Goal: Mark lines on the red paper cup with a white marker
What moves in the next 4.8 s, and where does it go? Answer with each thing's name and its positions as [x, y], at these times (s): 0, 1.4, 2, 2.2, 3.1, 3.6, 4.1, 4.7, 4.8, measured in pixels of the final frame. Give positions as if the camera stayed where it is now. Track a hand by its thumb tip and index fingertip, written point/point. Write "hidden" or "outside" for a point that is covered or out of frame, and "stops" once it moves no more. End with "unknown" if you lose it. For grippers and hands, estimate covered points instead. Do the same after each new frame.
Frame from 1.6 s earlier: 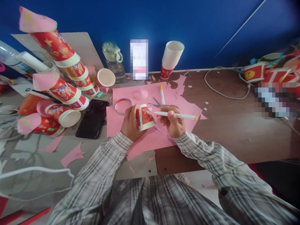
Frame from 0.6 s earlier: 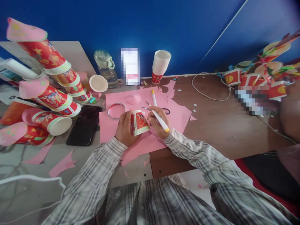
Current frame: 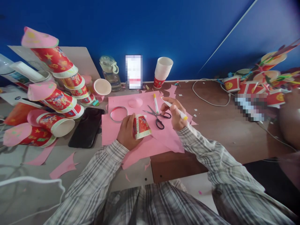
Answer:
red patterned paper cup: [142, 127] [142, 126] [142, 127] [146, 132] [149, 139] [149, 137] [147, 133] stops
white marker with yellow end: [175, 110] [151, 90] [149, 91] [148, 93] stops
left hand: [144, 134]/[134, 114] [145, 132]/[134, 113] [144, 134]/[134, 115] [148, 138]/[139, 117] [153, 147]/[147, 124] [154, 146]/[146, 123] [149, 141]/[142, 119] stops
right hand: [171, 107]/[163, 100] [156, 96]/[154, 91] [154, 94]/[154, 90] [157, 97]/[155, 94] [141, 120]/[141, 116] [141, 120]/[142, 114] [157, 108]/[156, 105] [157, 108]/[157, 100] [158, 107]/[157, 99]

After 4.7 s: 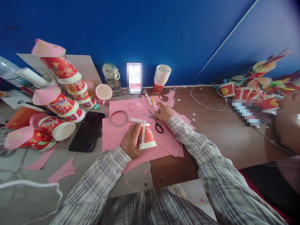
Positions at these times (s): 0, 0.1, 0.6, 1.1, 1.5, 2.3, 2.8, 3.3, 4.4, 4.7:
white marker with green end: [156, 108] [158, 107] [161, 105] [162, 106] [167, 100] [174, 98] [175, 96] [162, 117] [162, 124] [162, 123]
yellow marker cap: [152, 101] [156, 100] [156, 103] [156, 103] [157, 101] [166, 109] [152, 108] stops
right hand: [156, 112]/[156, 104] [158, 111]/[157, 103] [160, 106]/[157, 105] [162, 103]/[158, 103] [167, 99]/[164, 98] [173, 95]/[171, 96] [174, 94]/[170, 94] [165, 116]/[161, 113] [157, 124]/[154, 125] [157, 124]/[155, 126]

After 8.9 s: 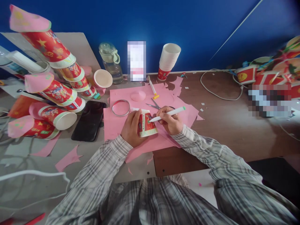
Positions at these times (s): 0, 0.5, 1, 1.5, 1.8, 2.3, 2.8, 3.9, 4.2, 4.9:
right hand: [160, 113]/[158, 116] [161, 113]/[159, 116] [161, 114]/[159, 116] [161, 118]/[158, 120] stops

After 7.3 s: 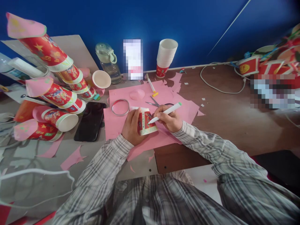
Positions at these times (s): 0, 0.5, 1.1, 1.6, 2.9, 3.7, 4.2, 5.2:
white marker with green end: [165, 113] [165, 114] [168, 112] [167, 111] [167, 111] [169, 106] [168, 109] [170, 106]
right hand: [157, 114]/[156, 116] [158, 114]/[157, 116] [162, 112]/[161, 114] [160, 112]/[159, 114] [161, 112]/[160, 114] [165, 105]/[166, 110] [163, 108]/[164, 112] [165, 105]/[166, 110]

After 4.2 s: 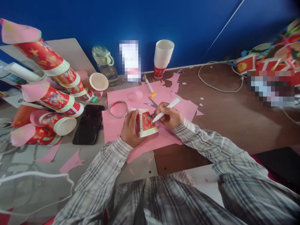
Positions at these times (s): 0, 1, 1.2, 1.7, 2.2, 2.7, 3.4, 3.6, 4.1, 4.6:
red patterned paper cup: [147, 122] [147, 123] [147, 123] [146, 121] [139, 117] [141, 118] [140, 120] [137, 119] [143, 118] [141, 121]
white marker with green end: [166, 110] [167, 107] [168, 105] [168, 105] [163, 118] [162, 119] [157, 128] [161, 121] [161, 124] [156, 132]
left hand: [150, 130]/[138, 110] [149, 131]/[137, 110] [149, 131]/[137, 110] [149, 130]/[134, 109] [144, 127]/[124, 107] [147, 130]/[127, 108] [147, 125]/[126, 107] [146, 125]/[125, 107] [148, 129]/[130, 108] [150, 127]/[130, 107]
right hand: [161, 110]/[162, 113] [163, 106]/[164, 111] [165, 101]/[161, 106] [164, 102]/[157, 99] [154, 127]/[153, 110] [154, 122]/[152, 112] [152, 131]/[148, 126] [151, 128]/[152, 115] [154, 124]/[151, 118] [151, 133]/[146, 132]

